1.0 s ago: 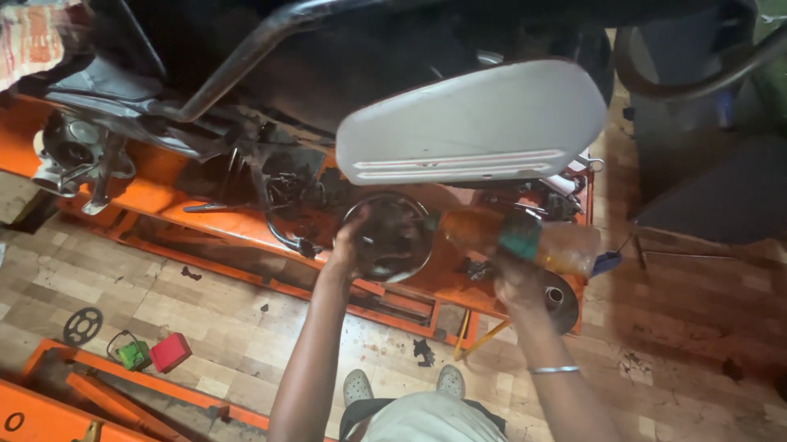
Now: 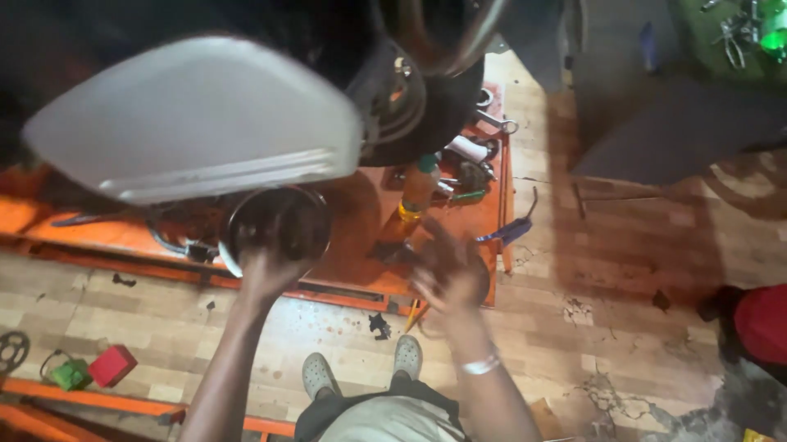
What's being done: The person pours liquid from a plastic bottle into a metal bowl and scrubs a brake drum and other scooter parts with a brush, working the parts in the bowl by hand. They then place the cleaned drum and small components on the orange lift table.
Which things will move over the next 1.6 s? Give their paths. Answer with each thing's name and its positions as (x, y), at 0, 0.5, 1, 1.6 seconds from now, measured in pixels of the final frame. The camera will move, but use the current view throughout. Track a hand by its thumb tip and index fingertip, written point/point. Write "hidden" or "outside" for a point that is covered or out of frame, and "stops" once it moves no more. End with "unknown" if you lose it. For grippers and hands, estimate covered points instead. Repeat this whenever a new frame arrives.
round metal clutch plate with posts: (273, 231) (284, 244) (221, 372) (198, 426)
blue air blow gun: (512, 231) (501, 242) (441, 341) outside
left hand: (321, 253)/(290, 210) (302, 247)/(279, 219) (163, 383)/(218, 333) (159, 428)/(183, 397)
right hand: (501, 227)/(488, 217) (499, 270)/(498, 249) (448, 393)/(435, 368) outside/(269, 433)

